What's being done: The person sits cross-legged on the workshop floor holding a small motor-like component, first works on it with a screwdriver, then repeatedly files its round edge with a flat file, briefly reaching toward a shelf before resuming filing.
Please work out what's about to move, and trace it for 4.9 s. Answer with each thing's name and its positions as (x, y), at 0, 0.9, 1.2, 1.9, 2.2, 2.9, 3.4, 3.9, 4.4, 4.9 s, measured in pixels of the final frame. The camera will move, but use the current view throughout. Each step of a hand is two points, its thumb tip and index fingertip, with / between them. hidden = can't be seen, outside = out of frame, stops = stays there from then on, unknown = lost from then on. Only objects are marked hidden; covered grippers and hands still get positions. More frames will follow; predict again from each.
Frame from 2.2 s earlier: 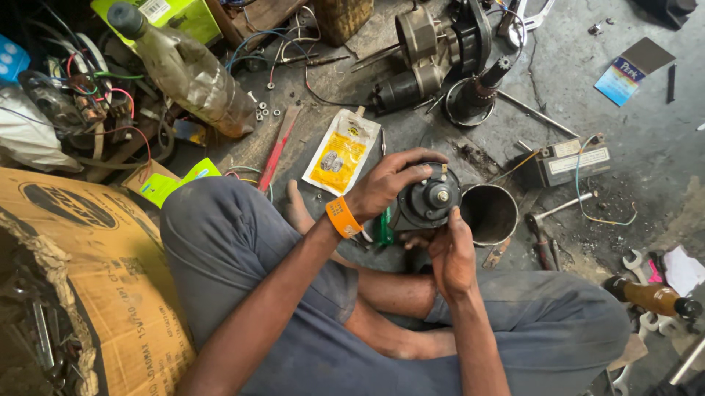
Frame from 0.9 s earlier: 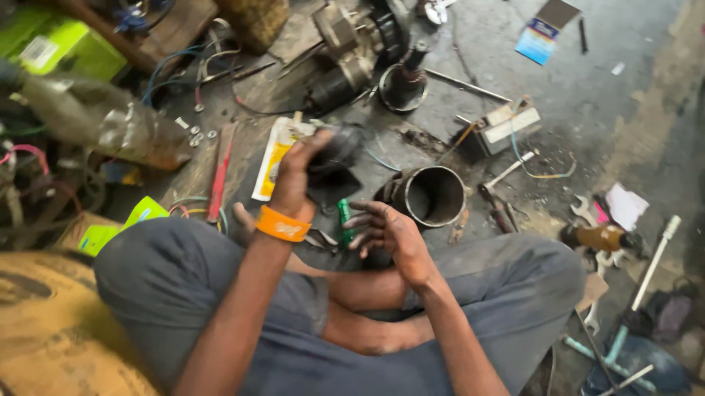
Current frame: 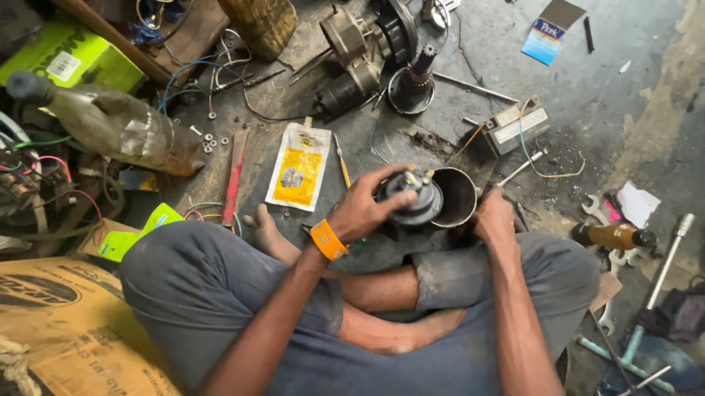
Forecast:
flat metal file with orange tip: hidden (505, 196) (497, 197) (448, 165) (444, 157) (439, 156) (433, 155) (432, 149) (436, 147) (434, 143)
left hand: (415, 197)/(414, 171) (425, 225)/(412, 155) (422, 223)/(405, 175) (429, 223)/(411, 175) (429, 223)/(415, 175) stops
right hand: (469, 203)/(490, 197) (503, 208)/(499, 201) (494, 214)/(490, 216) (454, 241)/(466, 211) (447, 230)/(455, 203) (444, 225)/(455, 199) (443, 221)/(448, 197) (443, 219)/(449, 195) stops

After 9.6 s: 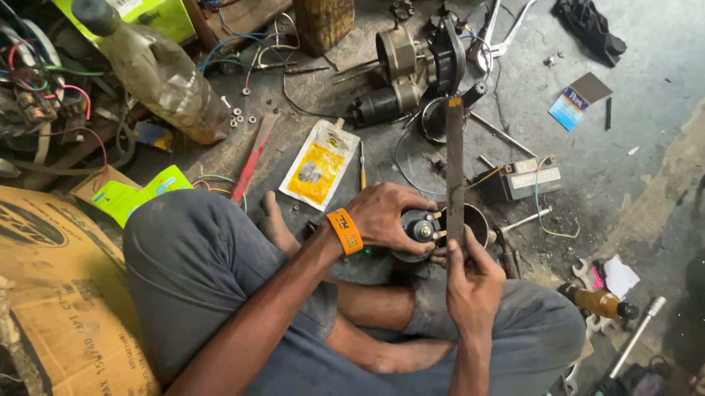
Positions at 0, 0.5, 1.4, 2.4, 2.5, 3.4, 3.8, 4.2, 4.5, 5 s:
flat metal file with orange tip: (455, 176) (452, 176) (449, 177) (445, 181) (450, 174) (452, 177) (443, 181) (438, 182) (458, 187) (436, 172)
left hand: (428, 249)/(429, 206) (429, 248)/(429, 204) (425, 248)/(431, 206) (427, 251)/(429, 208) (429, 249)/(430, 205) (429, 249)/(430, 207) (423, 245)/(428, 205) (416, 241)/(423, 203) (423, 244)/(429, 203) (431, 248)/(430, 203)
right hand: (453, 245)/(459, 224) (452, 245)/(460, 223) (452, 246)/(457, 224) (447, 250)/(453, 228) (451, 245)/(458, 225) (447, 244)/(454, 225) (443, 247)/(449, 232) (436, 236)/(446, 219) (457, 249)/(460, 232) (450, 234)/(453, 214)

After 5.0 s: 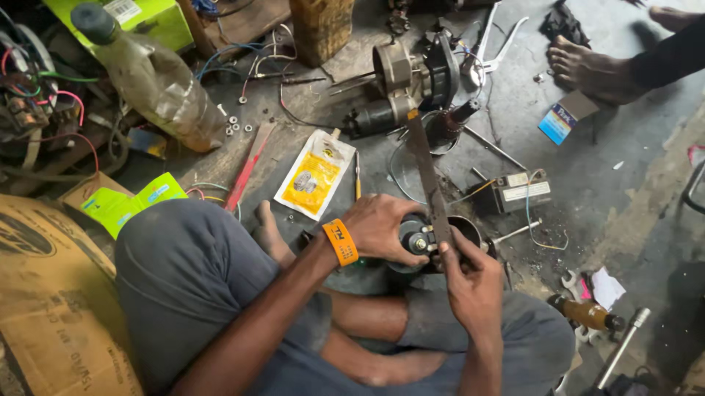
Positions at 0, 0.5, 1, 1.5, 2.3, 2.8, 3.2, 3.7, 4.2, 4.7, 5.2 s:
black round vehicle horn: (415, 242) (415, 246) (414, 247) (413, 249) (418, 250) (417, 250) (418, 249) (417, 247) (413, 247) (403, 242) (389, 246)
flat metal file with orange tip: (430, 185) (430, 181) (428, 178) (429, 189) (444, 201) (448, 202) (445, 201) (444, 202) (450, 199) (454, 194) (444, 197)
left hand: (425, 260)/(424, 215) (421, 265)/(421, 218) (420, 267)/(424, 224) (418, 266)/(420, 222) (424, 271)/(421, 224) (426, 271)/(422, 223) (426, 269)/(421, 223) (426, 267)/(419, 222) (425, 264)/(418, 222) (404, 201)/(415, 217) (404, 221)/(413, 235)
right hand: (443, 246)/(446, 226) (441, 245)/(448, 226) (444, 244)/(450, 226) (446, 254)/(450, 233) (449, 262)/(455, 244) (448, 263)/(455, 246) (447, 263)/(454, 245) (444, 259)/(452, 241) (451, 250)/(453, 233) (454, 254)/(454, 236) (446, 258)/(447, 238)

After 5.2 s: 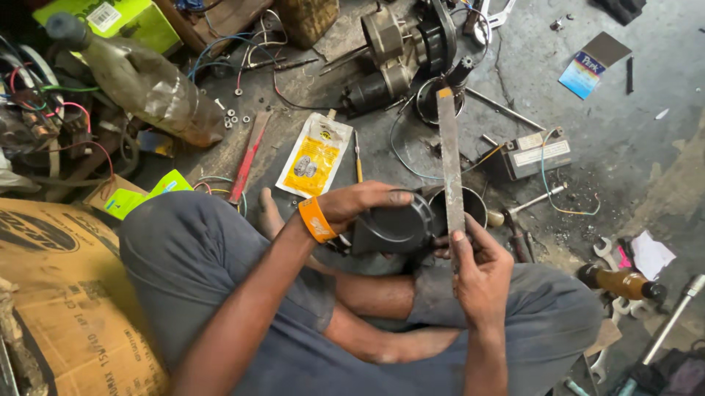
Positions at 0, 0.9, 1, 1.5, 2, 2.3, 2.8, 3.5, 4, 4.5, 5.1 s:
black round vehicle horn: (393, 223) (391, 227) (390, 227) (390, 225) (395, 221) (397, 221) (397, 223) (397, 232) (404, 241) (406, 245) (409, 242)
flat metal file with orange tip: (451, 167) (443, 184) (446, 186) (433, 188) (434, 187) (433, 186) (436, 191) (471, 194) (452, 164) (431, 167) (432, 165)
left hand: (406, 196)/(419, 210) (403, 191)/(416, 218) (402, 192)/(415, 217) (400, 198)/(412, 203) (410, 197)/(420, 210) (410, 195)/(414, 211) (409, 200)/(413, 213) (414, 229)/(413, 218) (417, 247)/(431, 217) (421, 249)/(438, 231) (420, 256)/(434, 227)
right hand: (456, 232)/(458, 211) (438, 248)/(455, 220) (442, 249)/(458, 219) (441, 255)/(454, 224) (437, 251)/(451, 221) (439, 252)/(450, 224) (441, 254)/(453, 226) (460, 265)/(484, 238) (460, 253)/(470, 231) (453, 247)/(461, 223) (453, 250)/(461, 225)

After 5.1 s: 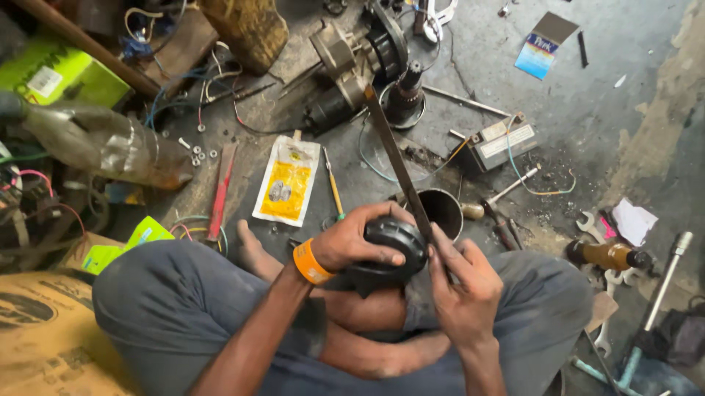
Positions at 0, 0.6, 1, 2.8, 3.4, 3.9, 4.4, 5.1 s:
black round vehicle horn: (389, 251) (390, 254) (388, 256) hidden hidden (402, 200) (390, 215) (385, 215)
flat metal file with orange tip: (399, 171) (397, 177) (410, 195) hidden hidden (509, 165) (440, 178) (423, 172)
right hand: (434, 251)/(436, 225) (435, 252)/(435, 224) (444, 269)/(446, 241) unknown

